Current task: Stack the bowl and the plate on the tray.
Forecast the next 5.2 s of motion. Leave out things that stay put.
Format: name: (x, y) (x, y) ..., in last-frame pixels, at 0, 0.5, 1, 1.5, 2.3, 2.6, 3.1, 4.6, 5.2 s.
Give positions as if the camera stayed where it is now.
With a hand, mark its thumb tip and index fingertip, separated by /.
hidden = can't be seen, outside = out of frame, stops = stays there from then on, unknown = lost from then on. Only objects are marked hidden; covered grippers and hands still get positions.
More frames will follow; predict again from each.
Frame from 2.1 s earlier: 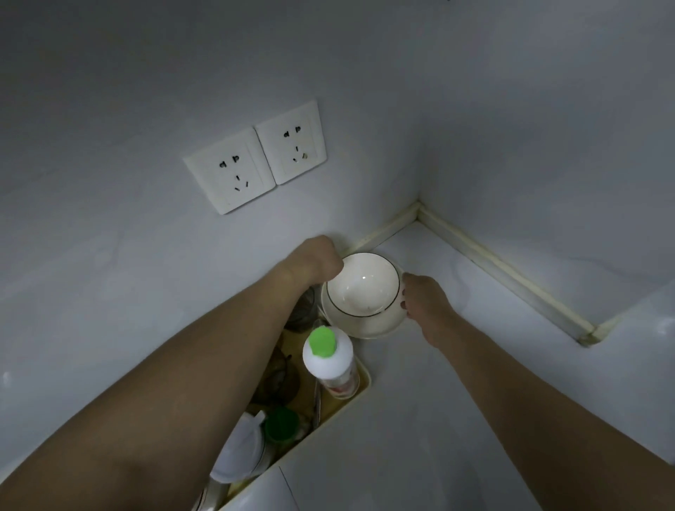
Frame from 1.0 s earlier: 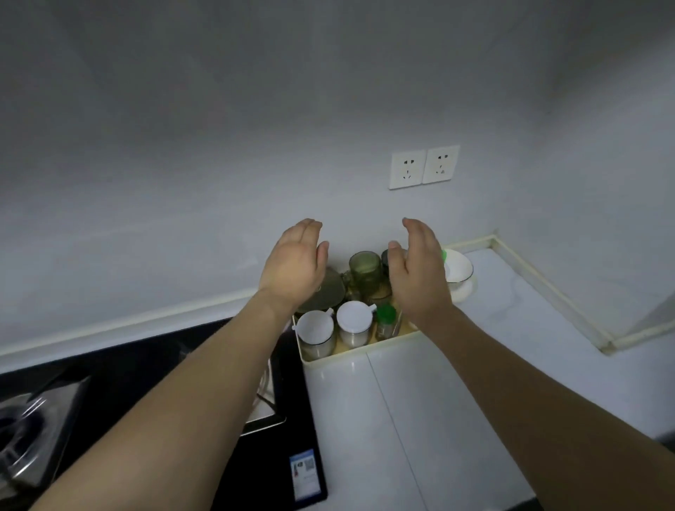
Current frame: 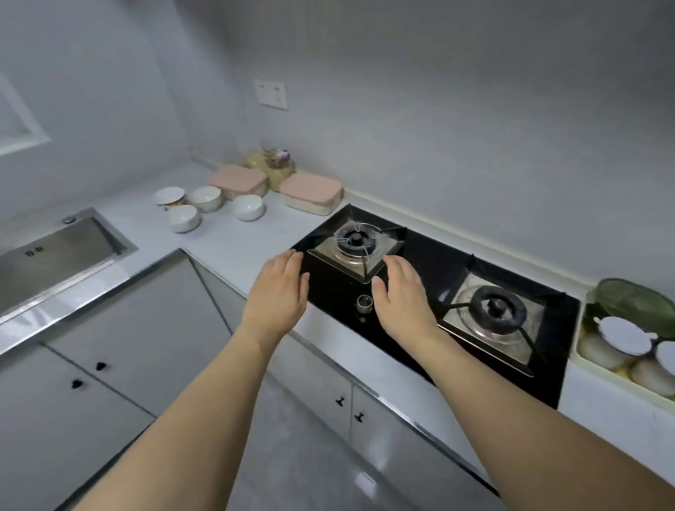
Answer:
white bowl with red pattern: (170, 198) (170, 198) (170, 198) (170, 198) (170, 198) (169, 198) (173, 205) (281, 194) (376, 295)
red-rimmed bowl: (205, 198) (205, 198) (205, 198) (205, 198) (205, 198) (205, 197) (209, 202) (285, 221) (357, 370)
left hand: (304, 274)/(298, 255) (137, 261)/(137, 249) (132, 214)/(127, 209) (139, 185)/(133, 177) (146, 179)/(146, 178) (147, 184)/(147, 184) (147, 192)/(151, 196) (246, 187)/(252, 192) (331, 275)/(339, 283)
right hand: (377, 275)/(385, 252) (214, 250)/(226, 232) (195, 212)/(204, 201) (200, 181)/(209, 175) (204, 186)/(202, 188) (206, 194)/(210, 201) (206, 202)/(207, 207) (278, 232)/(280, 232) (335, 400)/(344, 392)

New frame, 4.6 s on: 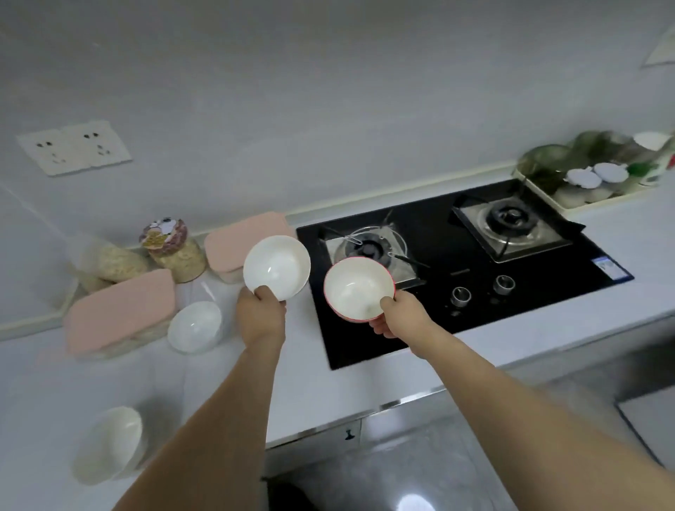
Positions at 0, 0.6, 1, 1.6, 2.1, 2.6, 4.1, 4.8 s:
white bowl with red pattern: (276, 268) (534, 278) (612, 257) outside outside outside outside outside
red-rimmed bowl: (359, 289) (647, 342) outside outside outside outside outside outside
left hand: (259, 294)/(266, 293) (524, 291)/(524, 292) (603, 261)/(593, 260) outside outside outside (663, 109)/(669, 118) (663, 131)/(667, 134)
right hand: (387, 306)/(376, 304) outside/(658, 368) outside outside outside outside outside outside

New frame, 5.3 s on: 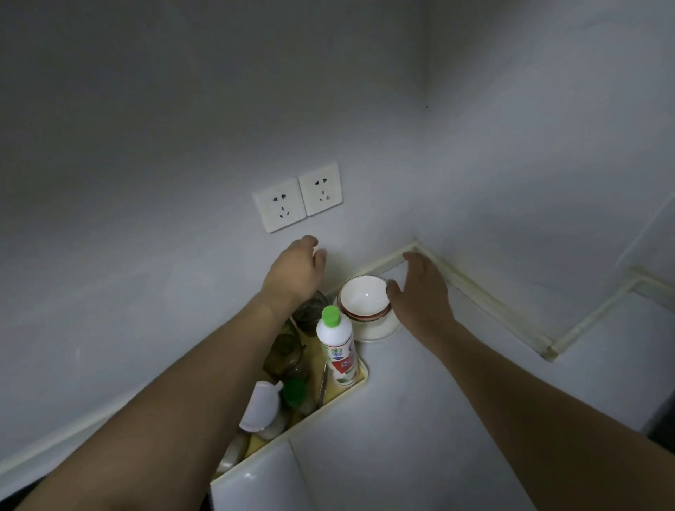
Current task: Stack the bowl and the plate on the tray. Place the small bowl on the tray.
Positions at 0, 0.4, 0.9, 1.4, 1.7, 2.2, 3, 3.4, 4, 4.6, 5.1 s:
left hand: (321, 249)/(312, 243) (227, 289)/(213, 262) outside unknown
right hand: (392, 279)/(407, 251) (311, 267)/(326, 228) (13, 473)/(33, 396) unknown

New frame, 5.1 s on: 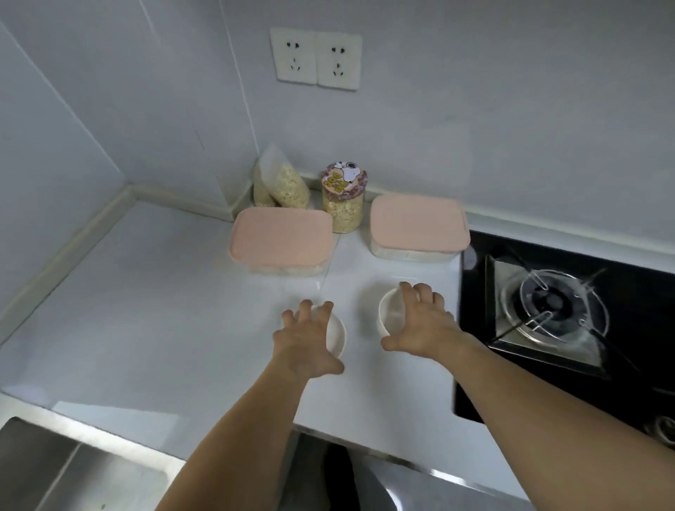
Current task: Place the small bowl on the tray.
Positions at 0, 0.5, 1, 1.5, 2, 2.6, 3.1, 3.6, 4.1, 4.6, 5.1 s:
small white bowl: (321, 333) (563, 369) outside outside outside outside outside outside outside outside outside
small white bowl: (404, 314) (670, 422) outside outside outside outside outside outside outside outside outside
left hand: (343, 368)/(329, 301) (581, 429)/(594, 330) outside outside outside outside outside outside outside outside outside
right hand: (381, 342)/(401, 280) (651, 460)/outside outside outside outside outside outside outside outside outside outside

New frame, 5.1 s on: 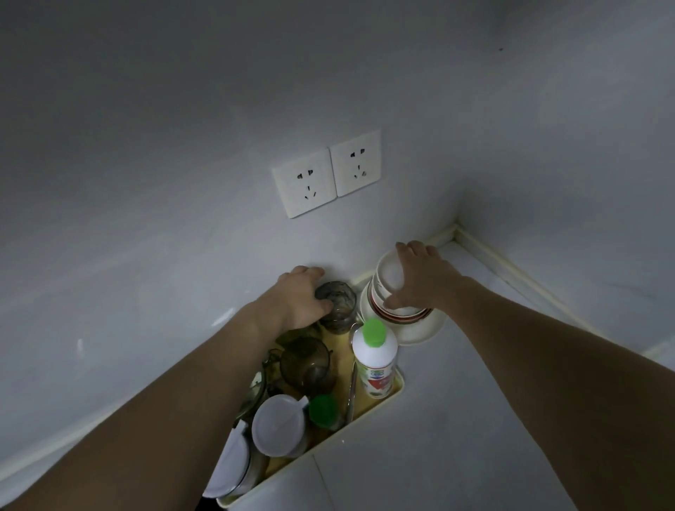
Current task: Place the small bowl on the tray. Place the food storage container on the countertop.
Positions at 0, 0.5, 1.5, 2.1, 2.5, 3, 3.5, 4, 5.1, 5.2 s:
left hand: (331, 300)/(321, 263) (336, 304)/(327, 273) (123, 401)/(75, 335) unknown
right hand: (382, 304)/(398, 242) (375, 300)/(392, 243) (199, 365)/(200, 275) unknown

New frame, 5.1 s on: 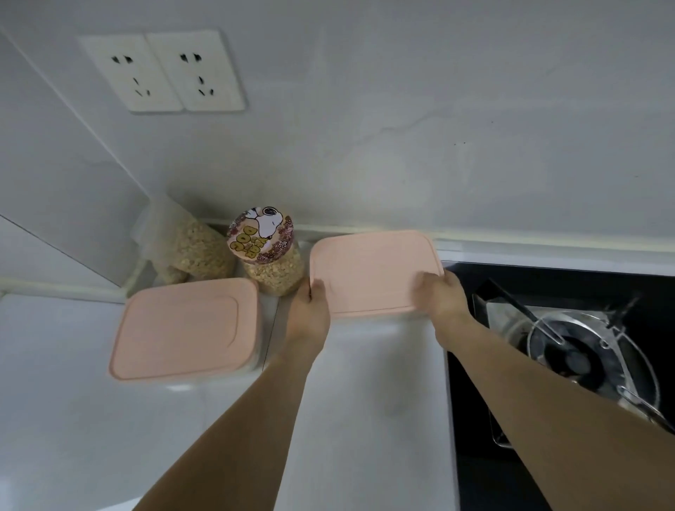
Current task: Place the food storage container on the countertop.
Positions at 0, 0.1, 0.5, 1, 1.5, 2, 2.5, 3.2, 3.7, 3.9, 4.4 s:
food container with pink lid: (376, 274) (375, 273) (394, 261) outside hidden hidden hidden hidden outside outside outside
left hand: (318, 281)/(316, 278) (316, 279)/(316, 280) (321, 264)/(326, 253) (579, 331)/(611, 344) unknown
right hand: (424, 282)/(423, 274) (426, 283)/(423, 273) (470, 283)/(458, 263) outside unknown

